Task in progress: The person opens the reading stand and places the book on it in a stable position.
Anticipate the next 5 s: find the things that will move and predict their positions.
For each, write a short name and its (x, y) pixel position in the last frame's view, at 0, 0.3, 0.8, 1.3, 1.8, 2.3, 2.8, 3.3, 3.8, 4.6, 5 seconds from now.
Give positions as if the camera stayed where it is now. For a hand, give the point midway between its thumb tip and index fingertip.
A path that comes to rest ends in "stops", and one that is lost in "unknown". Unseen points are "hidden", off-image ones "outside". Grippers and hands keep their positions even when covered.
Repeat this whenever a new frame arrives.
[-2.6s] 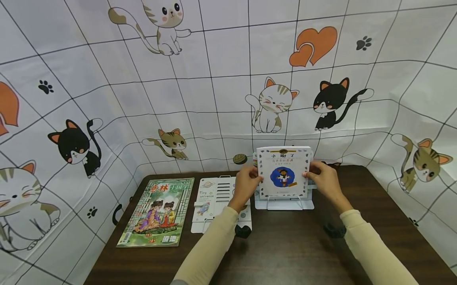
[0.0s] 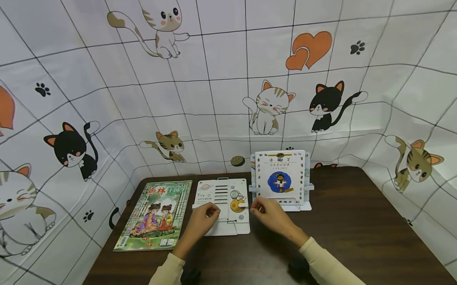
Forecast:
left hand: (217, 211) (207, 220) (201, 225) (201, 228) (199, 229) (199, 230) (193, 212) (192, 197) (191, 195) (190, 192) (187, 188)
right hand: (248, 209) (237, 222) (234, 224) (233, 229) (234, 229) (234, 230) (244, 214) (246, 210) (245, 210) (242, 205) (240, 202)

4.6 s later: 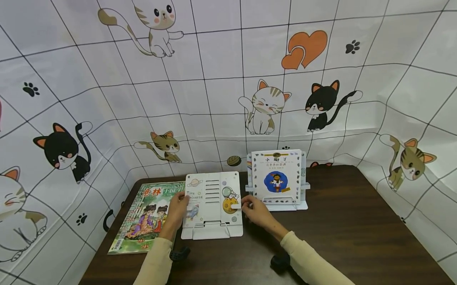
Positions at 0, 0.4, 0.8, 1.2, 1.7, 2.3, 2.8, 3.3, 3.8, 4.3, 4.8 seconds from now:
white reading stand with space cartoons: (212, 202) (210, 200) (207, 199) (205, 199) (204, 197) (202, 196) (200, 196) (200, 196) (200, 194) (194, 196) (190, 193)
left hand: (186, 193) (183, 189) (181, 188) (180, 185) (181, 180) (186, 170) (189, 167) (197, 181) (203, 193) (191, 193) (178, 189)
right hand: (239, 205) (236, 202) (234, 202) (231, 203) (228, 206) (214, 211) (206, 215) (206, 215) (207, 213) (231, 203) (231, 210)

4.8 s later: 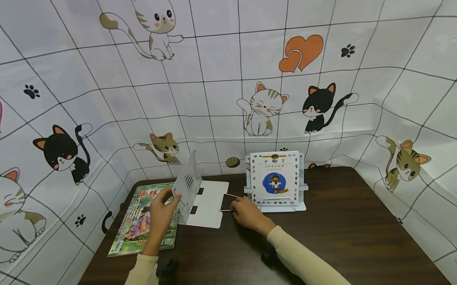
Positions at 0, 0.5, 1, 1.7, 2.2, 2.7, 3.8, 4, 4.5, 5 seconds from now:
white reading stand with space cartoons: (189, 194) (196, 189) (207, 189) (210, 189) (210, 188) (210, 189) (210, 190) (210, 190) (210, 195) (211, 194)
left hand: (177, 190) (174, 182) (180, 182) (181, 182) (181, 180) (182, 182) (182, 184) (181, 186) (182, 195) (182, 195)
right hand: (230, 211) (221, 224) (209, 246) (216, 255) (216, 253) (211, 234) (219, 211) (219, 211) (219, 210) (225, 209)

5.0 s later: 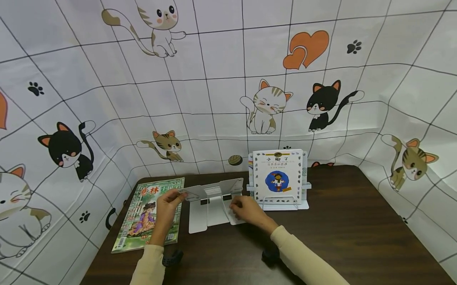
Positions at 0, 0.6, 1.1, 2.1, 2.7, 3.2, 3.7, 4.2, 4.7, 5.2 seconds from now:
left hand: (185, 193) (183, 193) (182, 193) (201, 211) (221, 213) (215, 204) (205, 179) (209, 171) (213, 174) (202, 174)
right hand: (228, 206) (244, 180) (239, 176) (231, 159) (220, 158) (223, 161) (231, 193) (219, 224) (218, 221) (226, 211)

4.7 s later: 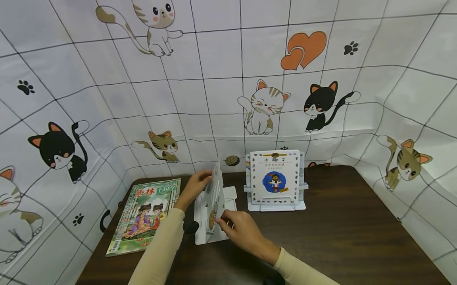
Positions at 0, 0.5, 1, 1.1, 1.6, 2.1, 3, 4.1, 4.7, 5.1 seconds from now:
white reading stand with space cartoons: (215, 198) (213, 198) (211, 194) (212, 191) (214, 184) stops
left hand: (210, 174) (199, 175) (190, 177) (189, 177) (188, 182) (188, 182) (157, 206) (125, 225) (122, 217) (117, 216)
right hand: (216, 222) (223, 212) (232, 194) (233, 190) (238, 178) (238, 177) (208, 210) (178, 229) (182, 222) (179, 216)

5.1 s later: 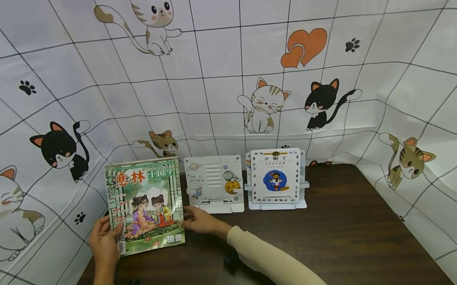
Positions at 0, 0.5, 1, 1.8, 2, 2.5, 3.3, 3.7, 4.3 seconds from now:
green illustrated magazine: (146, 206) (150, 200) (167, 186) (197, 161) (202, 156) (207, 152) (207, 157) (206, 157) (204, 159)
left hand: (118, 215) (121, 211) (138, 195) (171, 172) (175, 167) (182, 161) (183, 165) (183, 167) (180, 167)
right hand: (180, 215) (182, 213) (199, 201) (228, 174) (232, 170) (237, 167) (235, 169) (236, 168) (235, 175)

